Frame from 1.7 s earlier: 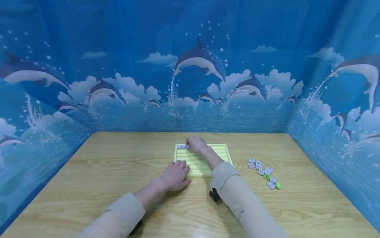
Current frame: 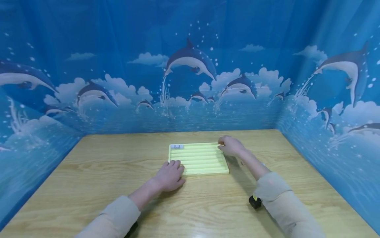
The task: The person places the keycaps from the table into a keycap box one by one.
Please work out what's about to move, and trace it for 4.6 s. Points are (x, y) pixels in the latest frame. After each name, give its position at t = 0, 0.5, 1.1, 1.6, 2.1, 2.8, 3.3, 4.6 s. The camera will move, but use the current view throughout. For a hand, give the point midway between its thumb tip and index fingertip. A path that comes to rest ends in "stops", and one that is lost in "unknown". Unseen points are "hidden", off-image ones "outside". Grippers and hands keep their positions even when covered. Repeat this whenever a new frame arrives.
white keycap: hidden hidden hidden (241, 157) (238, 151) (229, 148) (224, 149) (203, 147)
right hand: (218, 146) (232, 149) (237, 155) (238, 157) (236, 151) (229, 148) (223, 149) (201, 148)

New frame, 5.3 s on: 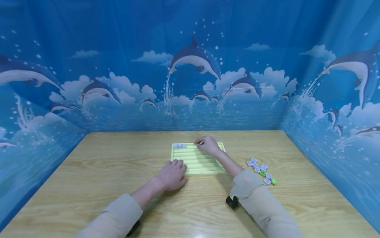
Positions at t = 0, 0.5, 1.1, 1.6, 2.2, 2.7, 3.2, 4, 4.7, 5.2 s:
white keycap: (199, 144) (196, 144) (194, 143) (191, 142) (190, 140) (191, 140) (191, 142) (191, 144) stops
right hand: (195, 145) (192, 145) (191, 144) (189, 142) (188, 140) (189, 141) (191, 145) (191, 147) stops

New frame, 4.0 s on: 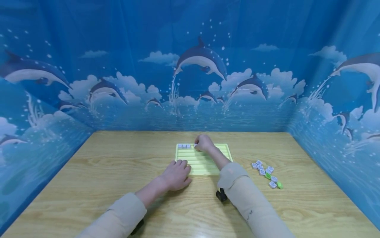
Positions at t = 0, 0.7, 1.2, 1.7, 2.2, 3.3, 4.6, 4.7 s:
right hand: (196, 148) (195, 148) (194, 148) (195, 149) (195, 146) (235, 153) (252, 168) (252, 167)

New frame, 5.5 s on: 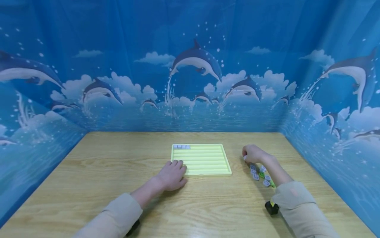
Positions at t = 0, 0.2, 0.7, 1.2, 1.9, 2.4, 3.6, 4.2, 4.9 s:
white keycap: (245, 158) (244, 157) (241, 154) (236, 152) (228, 149) (220, 148) (202, 144) (200, 144) (196, 145)
right hand: (245, 159) (243, 158) (240, 155) (233, 152) (226, 149) (217, 150) (200, 144) (198, 145) (195, 147)

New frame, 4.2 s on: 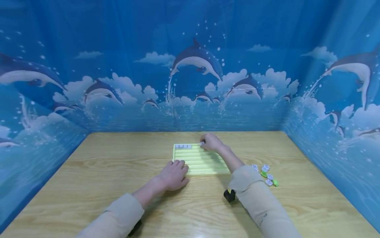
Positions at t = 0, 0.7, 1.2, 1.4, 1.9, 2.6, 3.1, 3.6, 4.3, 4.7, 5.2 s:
white keycap: (201, 143) (197, 144) (195, 146) stops
right hand: (200, 145) (196, 147) (194, 147) (194, 147) (193, 147) (194, 141) (210, 137) (231, 139) (251, 164) (251, 169) (252, 167)

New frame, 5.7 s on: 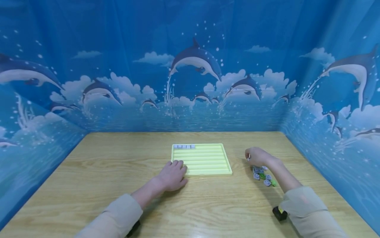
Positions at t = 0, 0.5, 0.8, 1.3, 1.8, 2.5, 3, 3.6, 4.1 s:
white keycap: (249, 157) (245, 155) (240, 155) (232, 153) (226, 151) (218, 148) (214, 144) (207, 143) (201, 143)
right hand: (248, 161) (244, 157) (240, 156) (231, 152) (225, 150) (216, 149) (212, 145) (205, 143) (200, 143)

